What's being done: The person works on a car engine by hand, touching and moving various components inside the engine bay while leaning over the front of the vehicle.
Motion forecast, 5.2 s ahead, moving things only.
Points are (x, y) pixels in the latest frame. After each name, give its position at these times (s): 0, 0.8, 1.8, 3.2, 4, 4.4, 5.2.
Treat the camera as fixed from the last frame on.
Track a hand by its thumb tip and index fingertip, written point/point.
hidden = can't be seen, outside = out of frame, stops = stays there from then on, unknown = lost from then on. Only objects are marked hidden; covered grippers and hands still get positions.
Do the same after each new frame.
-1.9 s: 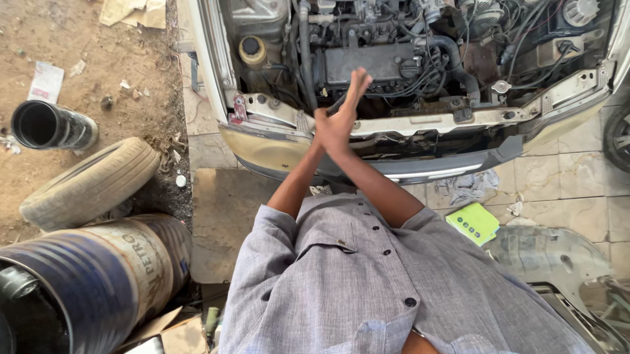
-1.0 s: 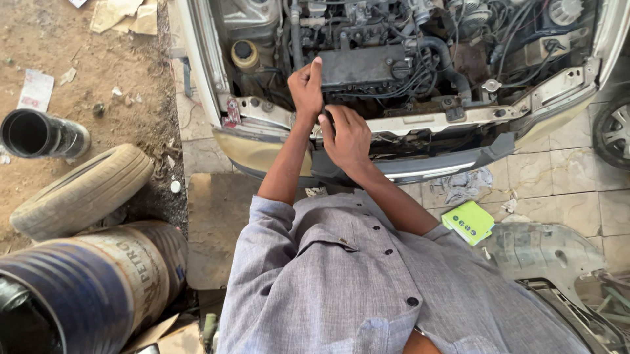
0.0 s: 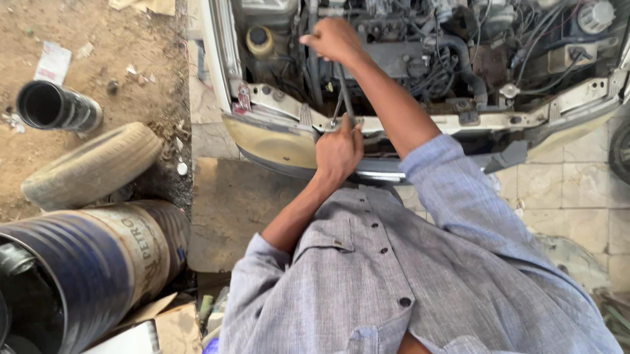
T-handle socket wrench: (344, 93) (311, 104) (345, 99) (354, 108) (358, 112) (357, 106) (363, 96)
left hand: (358, 127)/(348, 117) (322, 112)/(312, 102) (345, 124)/(337, 138) (333, 102)/(327, 119) (349, 119)/(347, 133) (377, 62)/(374, 60) (346, 61)/(339, 77)
right hand: (301, 41)/(317, 48) (283, 45)/(283, 47) (318, 28)/(315, 30) (390, 57)/(376, 76) (353, 106)/(366, 82) (346, 118)/(364, 83) (404, 75)/(391, 77)

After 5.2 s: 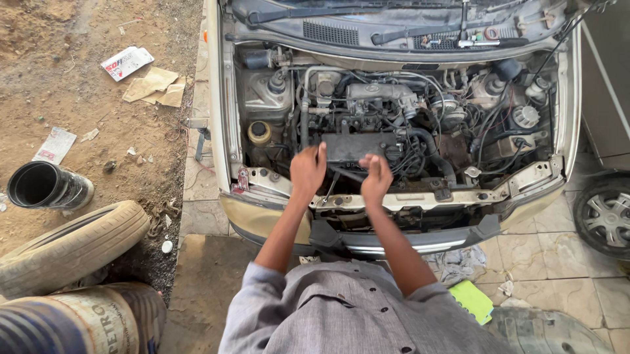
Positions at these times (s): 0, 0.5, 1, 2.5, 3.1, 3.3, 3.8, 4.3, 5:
T-handle socket wrench: (341, 173) (335, 163) (343, 152) (337, 163) (309, 183) (351, 179) (326, 180) (321, 182) (319, 183)
left hand: (325, 146)/(319, 158) (337, 193)/(330, 174) (342, 194)/(337, 177) (347, 181)/(339, 167) (329, 192)/(328, 188) (327, 195)/(329, 184) (334, 191)/(333, 185) (333, 187)/(326, 191) (324, 189)/(327, 181)
right hand: (373, 157)/(363, 158) (339, 112)/(341, 119) (336, 165)/(349, 146) (329, 127)/(340, 125) (323, 188)/(300, 177) (304, 191)/(303, 175) (313, 186)/(331, 169) (336, 185)/(326, 173) (312, 184)/(317, 165)

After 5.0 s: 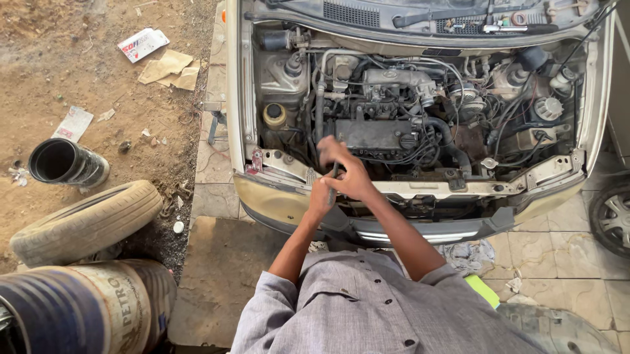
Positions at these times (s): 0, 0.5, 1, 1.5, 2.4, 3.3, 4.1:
T-handle socket wrench: (334, 177) (341, 160) (335, 179) (345, 172) (345, 183) (342, 185) (347, 190)
right hand: (327, 177)/(333, 158) (352, 173)/(345, 146) (354, 172)/(342, 166) (345, 174)/(352, 138) (348, 180)/(341, 176) (353, 186)/(344, 178) (349, 180)/(345, 179)

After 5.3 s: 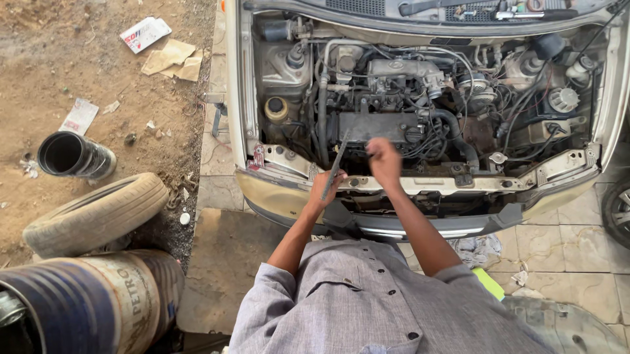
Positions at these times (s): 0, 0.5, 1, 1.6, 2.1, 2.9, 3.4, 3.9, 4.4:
T-handle socket wrench: (334, 167) (333, 171) (309, 166) (301, 174) (301, 174) (305, 177) (303, 182) (306, 178) (325, 161)
left hand: (345, 175)/(343, 174) (345, 177)/(341, 176) (325, 169)/(320, 169) (318, 175)/(316, 171) (320, 175)/(317, 171) (323, 177)/(318, 176) (322, 181)/(319, 181) (328, 176)/(324, 177) (353, 168)/(350, 169)
right hand: (367, 162)/(366, 144) (339, 186)/(339, 181) (339, 189)/(337, 187) (336, 187)/(337, 183) (333, 187)/(334, 181) (336, 187)/(334, 184) (339, 180)/(335, 179) (367, 165)/(365, 161) (489, 117)/(481, 117)

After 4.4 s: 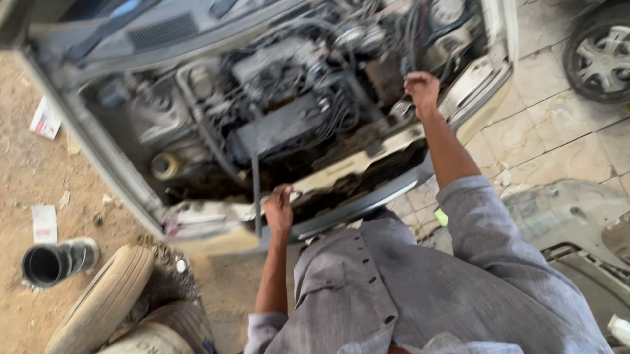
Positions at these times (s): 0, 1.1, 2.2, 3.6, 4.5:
T-handle socket wrench: (258, 195) (274, 190) (279, 207) (265, 216) (234, 267)
left hand: (288, 190)/(288, 190) (306, 172)/(307, 174) (269, 205)/(270, 201) (269, 216)/(271, 213) (250, 233)/(246, 220)
right hand: (413, 72)/(405, 75) (396, 51)/(389, 55) (263, 242)/(259, 231) (248, 230)/(242, 213) (211, 281)/(214, 276)

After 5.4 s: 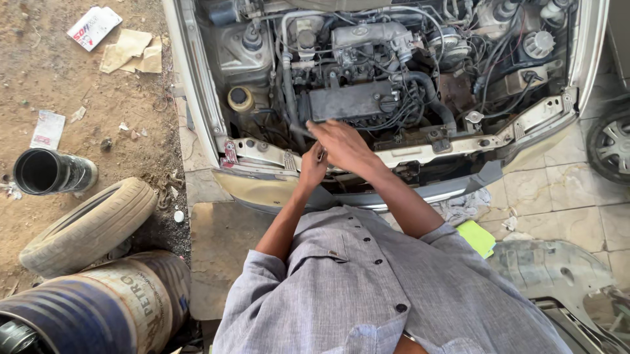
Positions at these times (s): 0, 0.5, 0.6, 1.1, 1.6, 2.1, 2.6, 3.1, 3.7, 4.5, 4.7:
T-handle socket wrench: (307, 135) (311, 143) (312, 157) (325, 130) (324, 145) (315, 162) (306, 132) (307, 127) (303, 140) (317, 147) (306, 145)
right hand: (328, 152)/(313, 128) (324, 150)/(315, 134) (326, 154)/(313, 150) (325, 145)/(326, 115) (321, 146)/(325, 126) (312, 149)/(324, 125) (319, 140)/(317, 121) (320, 144)/(315, 138) (317, 143)/(313, 129) (328, 146)/(317, 140) (318, 139)/(317, 123)

